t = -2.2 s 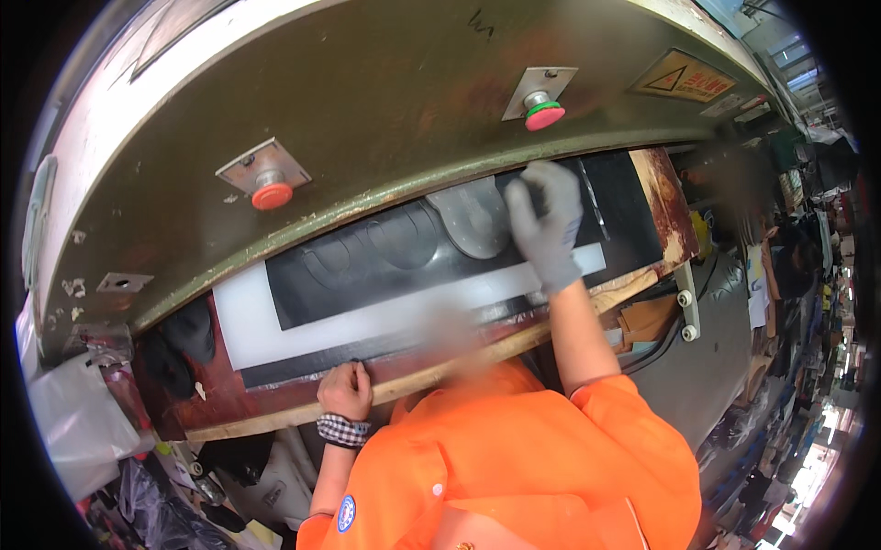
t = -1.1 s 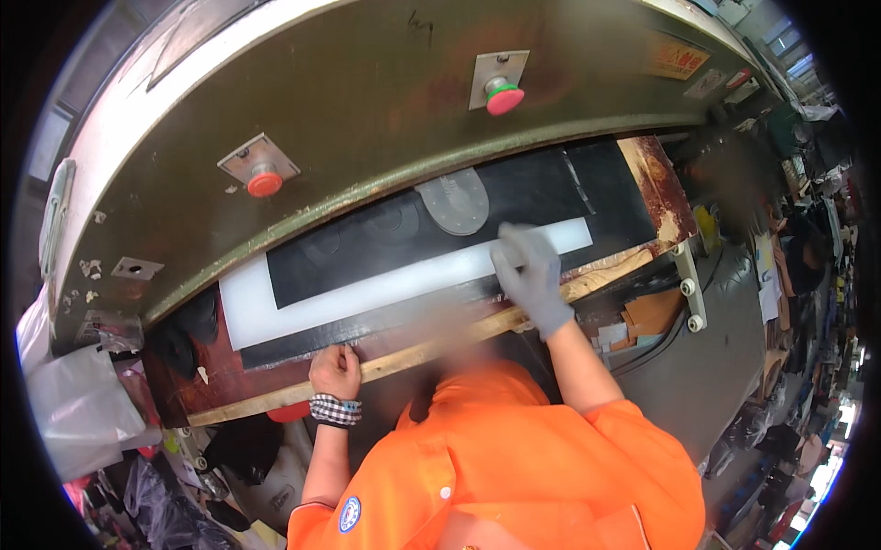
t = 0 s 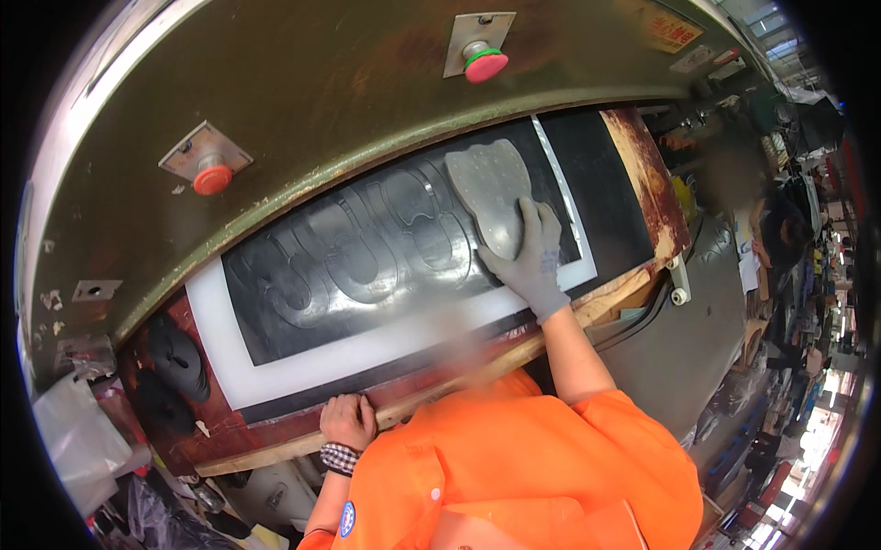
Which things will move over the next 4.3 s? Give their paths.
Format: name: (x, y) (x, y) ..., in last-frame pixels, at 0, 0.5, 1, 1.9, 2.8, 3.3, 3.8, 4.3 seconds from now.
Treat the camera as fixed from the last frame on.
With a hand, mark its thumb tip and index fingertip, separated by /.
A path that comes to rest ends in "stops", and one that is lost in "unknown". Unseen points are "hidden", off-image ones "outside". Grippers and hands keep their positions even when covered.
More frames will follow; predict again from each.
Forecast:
metal sole-shaped cutting die: (493, 192) hidden hidden hidden (512, 169) stops
red wooden sliding table with cutting board: (420, 341) (388, 252) (336, 193) (369, 194) (396, 312) stops
left hand: (362, 398)/(359, 404) (284, 292)/(285, 301) (251, 245)/(249, 252) (271, 283)/(265, 290) (439, 458)/(438, 442) (446, 512)/(453, 479) (431, 441)/(427, 425) (425, 446)/(420, 427)
right hand: (489, 249)/(525, 200) (484, 46)/(489, 50) (510, 313)/(526, 286) (556, 477)/(542, 468) (529, 459)/(513, 454) (523, 445)/(512, 436) (444, 423)/(431, 406) (449, 428)/(463, 412)

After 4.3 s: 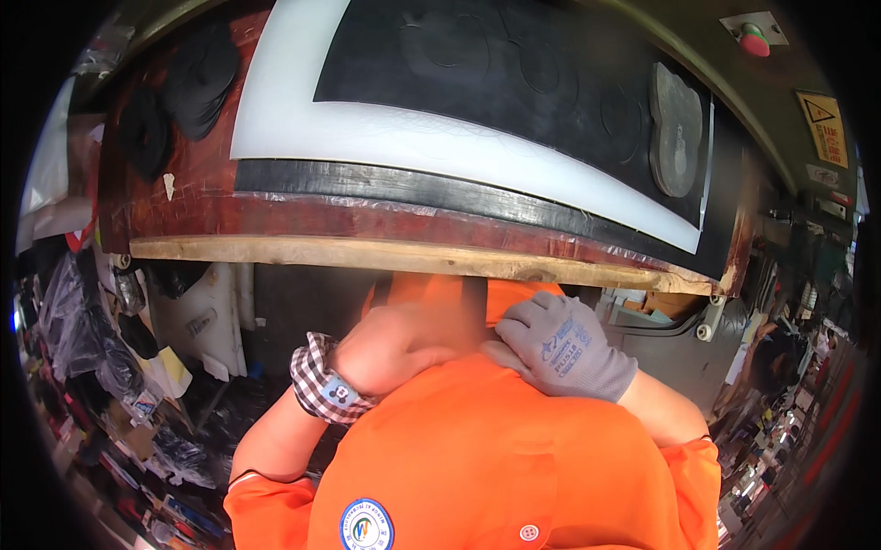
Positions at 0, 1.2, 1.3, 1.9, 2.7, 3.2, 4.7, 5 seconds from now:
left hand: (450, 362)/(455, 333) (468, 353)/(459, 350) (472, 354)/(465, 350) (450, 349)/(447, 344) (444, 328)/(442, 337) (439, 383)/(444, 353) (427, 364)/(419, 347) (431, 365)/(431, 348)
right hand: (491, 352)/(515, 340) (488, 343)/(507, 351) (490, 344)/(510, 352) (489, 364)/(507, 362) (500, 356)/(506, 340) (504, 366)/(515, 350) (496, 368)/(504, 359) (472, 371)/(475, 332)

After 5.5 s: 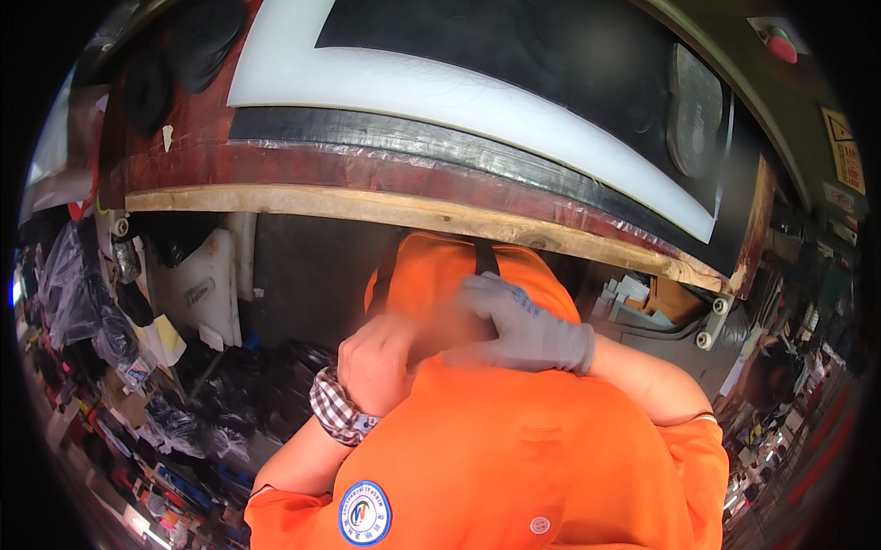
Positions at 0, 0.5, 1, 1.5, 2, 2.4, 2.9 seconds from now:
metal sole-shaped cutting die: (695, 111) (695, 111) (695, 111) (695, 111) (695, 111) (694, 112) (701, 160)
black rubber sheet: (540, 48) (540, 48) (540, 48) (540, 48) (540, 48) (540, 48) (541, 88)
red wooden sliding table with cutting board: (468, 144) (468, 144) (468, 144) (468, 144) (489, 158) (486, 161) (474, 205)
left hand: (430, 354)/(422, 325) (429, 356)/(431, 323) (382, 353)/(394, 329) (424, 342)/(447, 323) (374, 173)/(384, 163) (413, 201)/(405, 204) (440, 113)/(451, 75)
right hand: (449, 362)/(465, 336) (456, 357)/(463, 326) (534, 326)/(538, 296) (544, 315)/(545, 311) (629, 259)/(631, 251) (643, 158)/(701, 146) (679, 188)/(693, 175)

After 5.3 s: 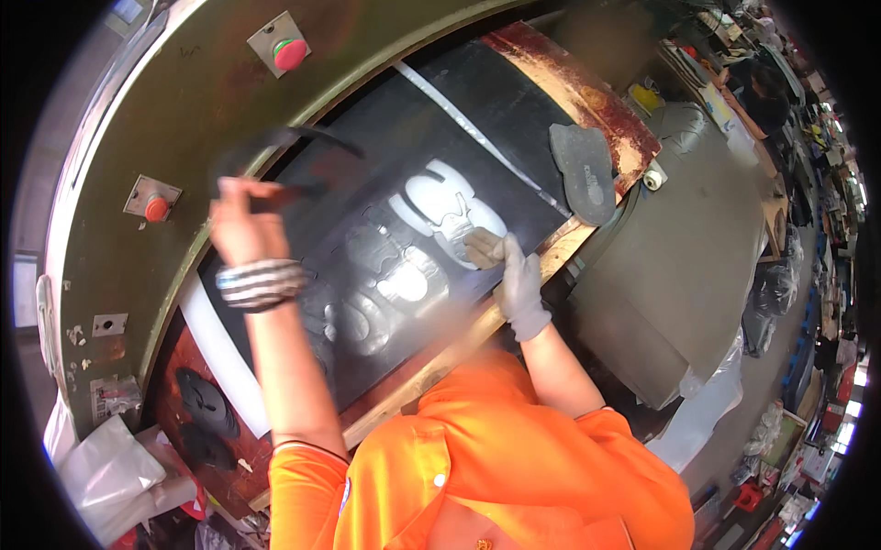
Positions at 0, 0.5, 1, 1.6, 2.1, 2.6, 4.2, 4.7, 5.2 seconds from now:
black rubber sheet: (385, 234) (368, 239) (365, 233) (360, 259) (363, 231) (360, 248) (359, 236) stops
small bunch of black sole cutouts: (286, 158) (417, 291) (277, 224) (222, 286) (339, 298) (214, 331) (147, 480) (200, 445) (203, 449)
left hand: (242, 176)/(269, 182) (437, 305)/(427, 272) (184, 230)/(213, 247) (246, 300)/(245, 295) (310, 295)/(333, 295) (242, 350)/(228, 333) (146, 488)/(144, 488) (237, 456)/(219, 445) (251, 424)/(225, 394)
right hand: (504, 239)/(491, 256) (454, 323)/(449, 291) (466, 276)/(454, 294) (450, 329)/(433, 318) (416, 332)/(398, 304) (409, 372)/(408, 372) (491, 262)/(477, 276) (489, 266)/(472, 276) (500, 311)/(492, 320)

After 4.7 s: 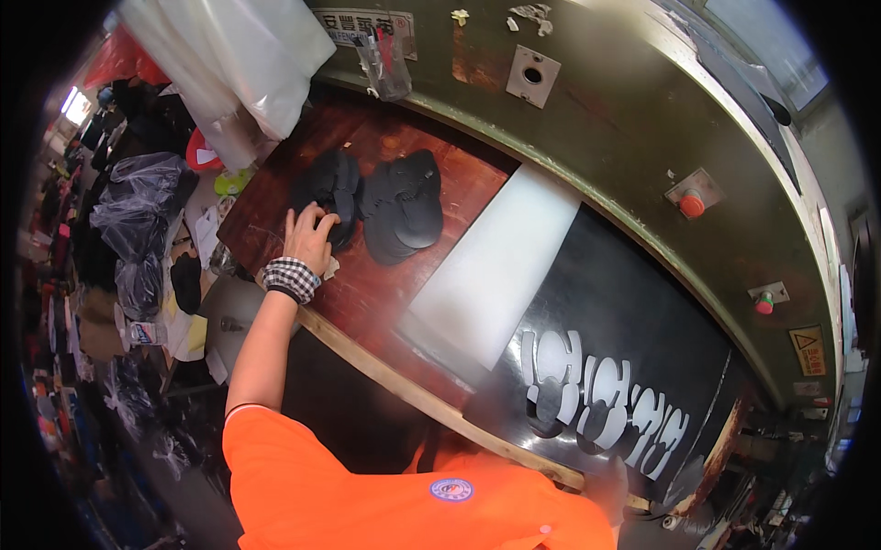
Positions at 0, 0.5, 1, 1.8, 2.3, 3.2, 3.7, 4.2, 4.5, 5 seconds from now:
thick stack of black sole cutouts: (402, 206) (401, 200) (396, 187) (191, 343) (152, 441) (93, 359) (112, 299) (156, 269) (186, 279) (188, 278)
left hand: (328, 244)/(339, 218) (383, 262)/(418, 227) (377, 210)/(381, 160) (141, 355)/(116, 275) (101, 442)/(111, 423) (65, 389)/(65, 359) (96, 328)/(104, 312) (159, 308)/(155, 286) (200, 322)/(195, 301) (186, 291)/(178, 287)
right hand: (619, 460)/(605, 451) (596, 484)/(579, 478) (592, 490)/(581, 479) (590, 472)/(569, 454) (318, 479)/(307, 423) (152, 308)/(149, 279) (148, 322)/(145, 308) (180, 259)/(164, 250) (200, 260)/(191, 248) (201, 296)/(217, 271)

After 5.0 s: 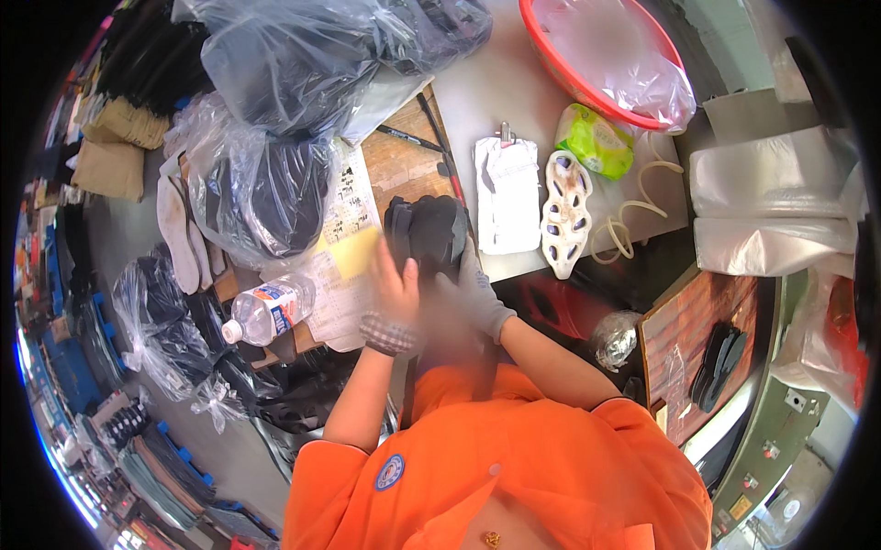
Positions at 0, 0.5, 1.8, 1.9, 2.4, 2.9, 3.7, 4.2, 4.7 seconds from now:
metal sole-shaped cutting die: (658, 526) (658, 526) (658, 526) (658, 526) (658, 526) (659, 527) (649, 519) (713, 476) (727, 442)
black rubber sheet: (691, 464) (691, 464) (691, 464) (691, 464) (689, 476) (689, 491) (694, 488) (697, 470) (705, 461)
left hand: (412, 260)/(380, 234) (426, 256)/(397, 226) outside outside (681, 534)/(687, 530) (671, 441)/(676, 427) (696, 432)/(703, 422) (695, 439)/(705, 430) (710, 424)/(719, 415)
right hand: (437, 278)/(469, 239) (433, 284)/(463, 242) (588, 523)/(587, 515) (606, 528)/(606, 521) (656, 518)/(657, 518) (667, 508)/(658, 506) (641, 520)/(648, 526) (699, 498)/(707, 483) (711, 459)/(725, 454)

